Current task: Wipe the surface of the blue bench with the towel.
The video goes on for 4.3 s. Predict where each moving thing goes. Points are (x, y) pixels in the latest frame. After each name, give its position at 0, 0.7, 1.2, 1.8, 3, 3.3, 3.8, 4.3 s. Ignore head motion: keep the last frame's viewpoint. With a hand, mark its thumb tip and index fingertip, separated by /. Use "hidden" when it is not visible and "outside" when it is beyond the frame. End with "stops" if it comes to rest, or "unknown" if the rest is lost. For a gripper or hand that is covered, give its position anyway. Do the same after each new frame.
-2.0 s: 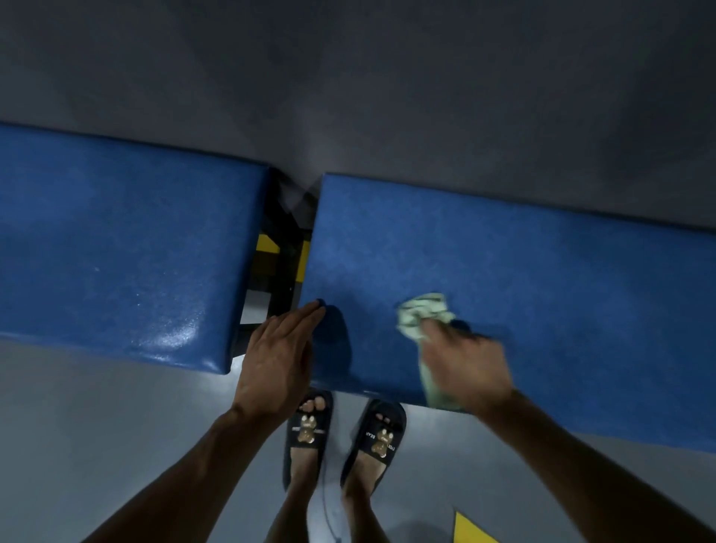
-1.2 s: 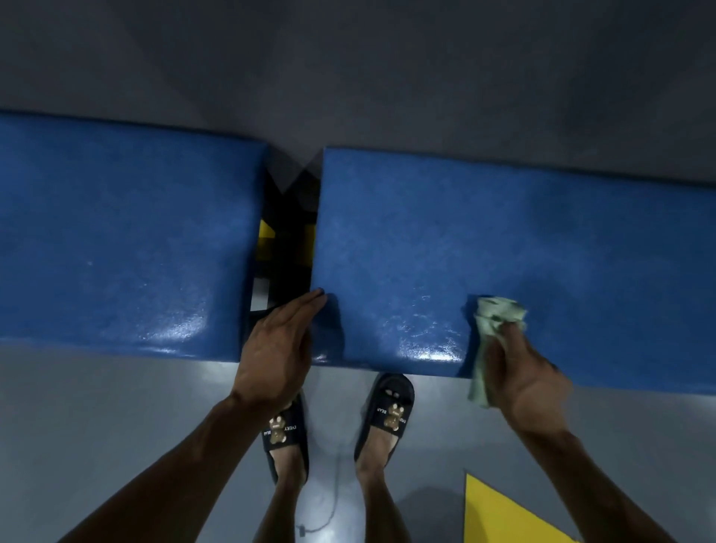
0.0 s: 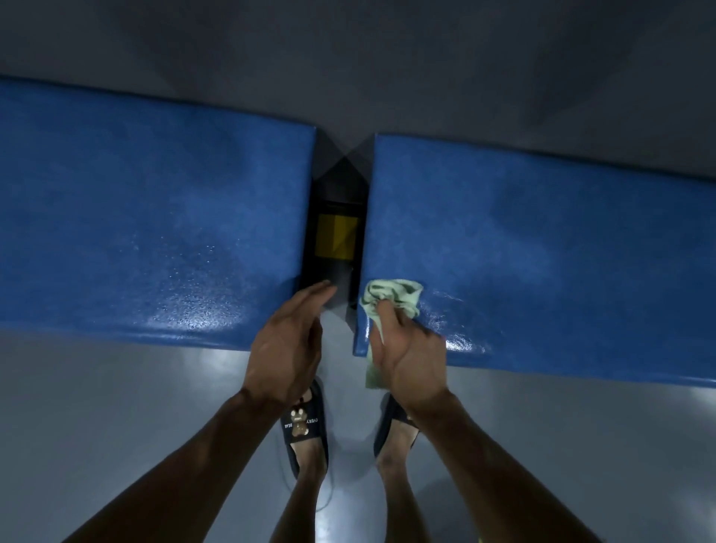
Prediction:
light green towel: (387, 309) (352, 288) (334, 344) (339, 331) (382, 205) (426, 204) (443, 166) (357, 173)
left hand: (316, 316)/(330, 285) (294, 320)/(312, 283) (286, 315)/(305, 279) (296, 301)/(319, 266) (356, 242)/(365, 218) (362, 244)/(368, 220) (383, 238)/(382, 216) (381, 241)/(388, 224)
right hand: (383, 331)/(386, 312) (367, 300)/(362, 291) (360, 359)/(356, 360) (361, 343)/(359, 343) (392, 212)/(394, 203) (427, 207)/(432, 196) (449, 144)/(453, 145) (366, 163)/(363, 168)

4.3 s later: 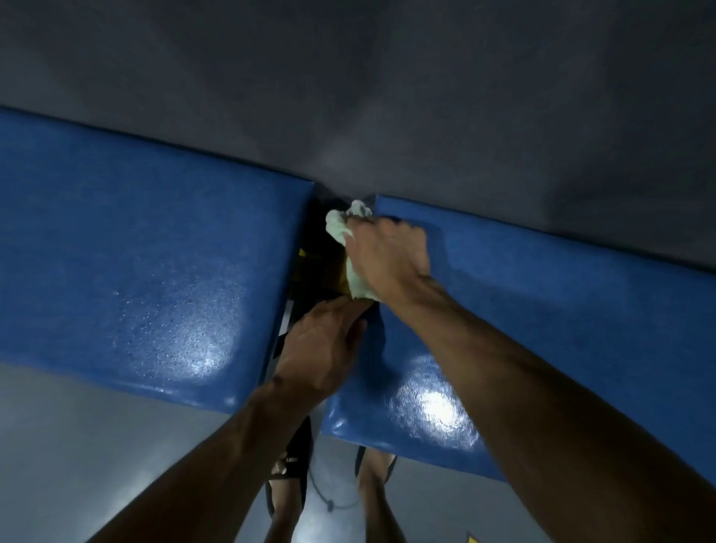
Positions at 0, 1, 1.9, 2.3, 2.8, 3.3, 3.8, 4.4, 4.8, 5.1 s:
light green towel: (349, 238) (377, 219) (339, 341) (343, 309) (375, 249) (395, 254) (416, 314) (383, 315) (441, 289) (331, 365)
left hand: (360, 321)/(373, 298) (360, 316)/(369, 289) (280, 345)/(300, 337) (283, 332)/(304, 320) (302, 333)/(321, 324) (309, 337)/(329, 320) (340, 342)/(353, 322) (321, 358)/(340, 339) (313, 358)/(333, 340) (300, 363)/(323, 343)
right hand: (358, 230)/(357, 232) (408, 216)/(390, 204) (340, 341)/(327, 333) (361, 331)/(345, 316) (387, 262)/(379, 251) (413, 271)/(393, 242) (434, 329)/(423, 310) (385, 337)/(375, 321) (453, 298)/(441, 279) (344, 405)/(338, 398)

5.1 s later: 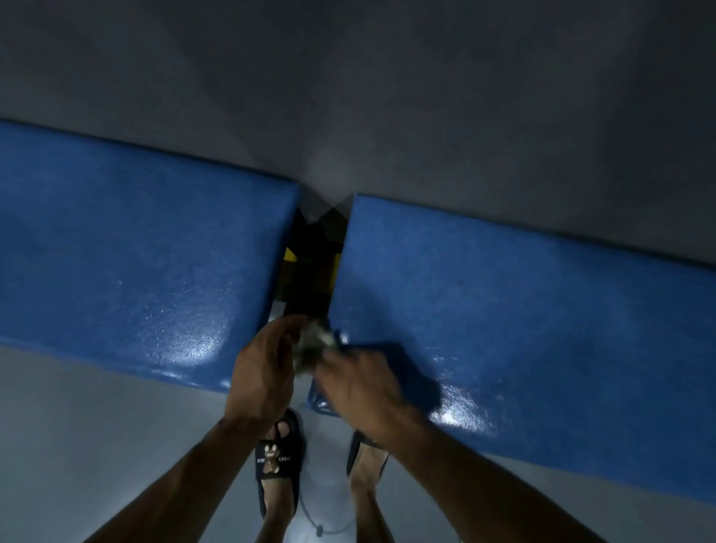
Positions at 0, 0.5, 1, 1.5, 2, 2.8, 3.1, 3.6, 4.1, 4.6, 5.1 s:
light green towel: (314, 344) (314, 312) (312, 323) (291, 434) (254, 410) (242, 370) (162, 334) (224, 350) (231, 349) (155, 336) (132, 337)
left hand: (284, 336)/(306, 320) (226, 338)/(253, 323) (199, 360)/(229, 341) (128, 390)/(161, 372) (112, 378)/(142, 353) (102, 364)/(127, 335) (89, 358)/(116, 330) (66, 351)/(94, 318) (49, 346)/(80, 310) (32, 335)/(68, 298) (39, 328)/(74, 293)
right hand: (326, 379)/(320, 374) (334, 343)/(326, 338) (324, 336)/(317, 327) (283, 441)/(278, 440) (257, 403)/(278, 393) (245, 363)/(256, 365) (145, 349)/(153, 344) (206, 356)/(217, 352) (223, 354)/(232, 355) (155, 358)/(157, 347) (113, 358)/(122, 346)

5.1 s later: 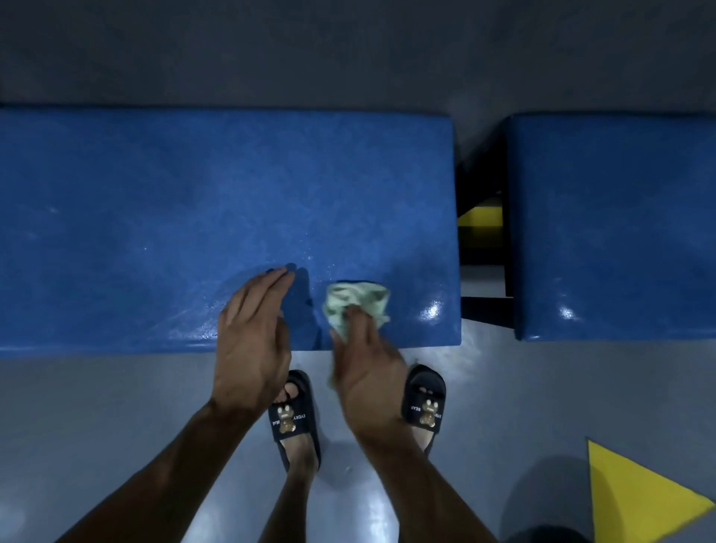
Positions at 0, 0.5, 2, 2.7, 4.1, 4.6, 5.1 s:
light green towel: (352, 307) (436, 339) (452, 295) (393, 263) (385, 203) (327, 197) (331, 176)
left hand: (273, 315)/(286, 273) (292, 316)/(303, 276) (263, 298)/(281, 258) (274, 289)/(279, 243) (308, 242)/(293, 200) (318, 244)/(296, 200) (318, 245)/(293, 202)
right hand: (339, 332)/(348, 317) (454, 335)/(459, 335) (453, 302)/(466, 292) (389, 282)/(400, 258) (393, 220)/(401, 192) (336, 214)/(338, 197) (344, 187)/(344, 164)

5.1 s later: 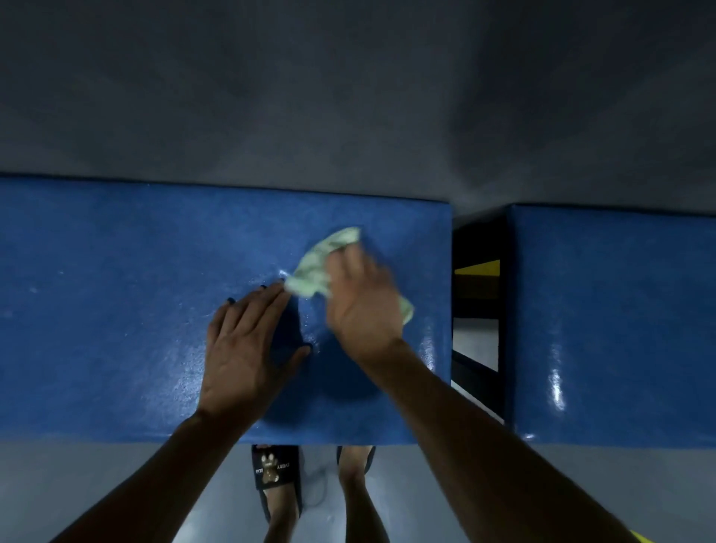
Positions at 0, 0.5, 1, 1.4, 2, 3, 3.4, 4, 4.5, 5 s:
light green towel: (324, 269) (444, 208) (282, 214) (342, 208) (420, 211) (427, 241) (243, 206) (231, 195) (321, 221) (267, 218)
left hand: (306, 345)/(284, 293) (304, 344)/(284, 290) (305, 344)/(285, 292) (305, 344)/(283, 292) (307, 342)/(286, 292) (260, 338)/(256, 282) (193, 325)/(189, 269) (195, 329)/(184, 275) (190, 325)/(182, 273) (186, 327)/(182, 276)
right hand: (337, 281)/(339, 257) (453, 225)/(458, 207) (313, 231)/(303, 211) (350, 227)/(348, 207) (429, 221)/(428, 205) (432, 211)/(458, 213) (251, 224)/(259, 202) (231, 220)/(238, 201) (323, 211)/(343, 192) (266, 212)/(277, 189)

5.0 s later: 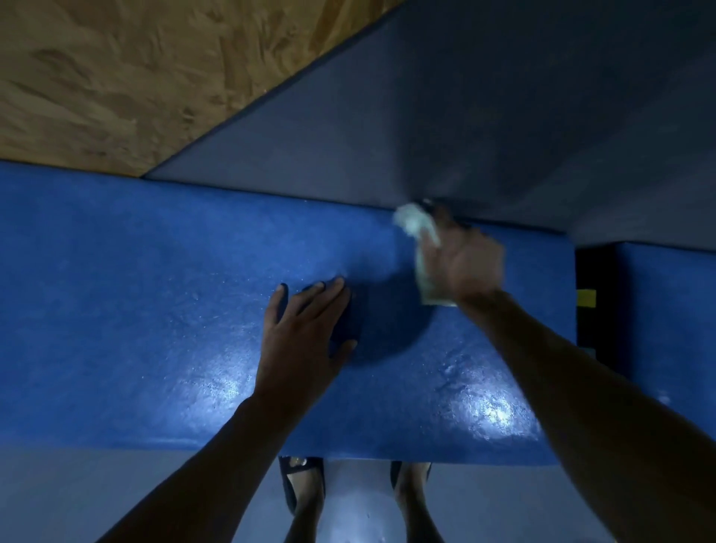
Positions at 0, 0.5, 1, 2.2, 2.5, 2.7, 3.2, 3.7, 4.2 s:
light green towel: (422, 241) (313, 234) (328, 222) (425, 294) (345, 323) (455, 314) (417, 339) (349, 369) (369, 376)
left hand: (350, 341)/(343, 291) (319, 339)/(312, 286) (299, 348)/(290, 289) (304, 340)/(293, 290) (304, 339)/(292, 287) (303, 340)/(292, 289) (304, 339)/(291, 289) (302, 339)/(292, 286) (309, 346)/(298, 298)
right hand: (425, 236)/(433, 214) (329, 266)/(330, 240) (341, 255)/(344, 228) (419, 302)/(439, 278) (356, 330)/(359, 302) (462, 315)/(475, 299) (426, 346)/(433, 316) (357, 384)/(358, 357) (382, 406)/(384, 382)

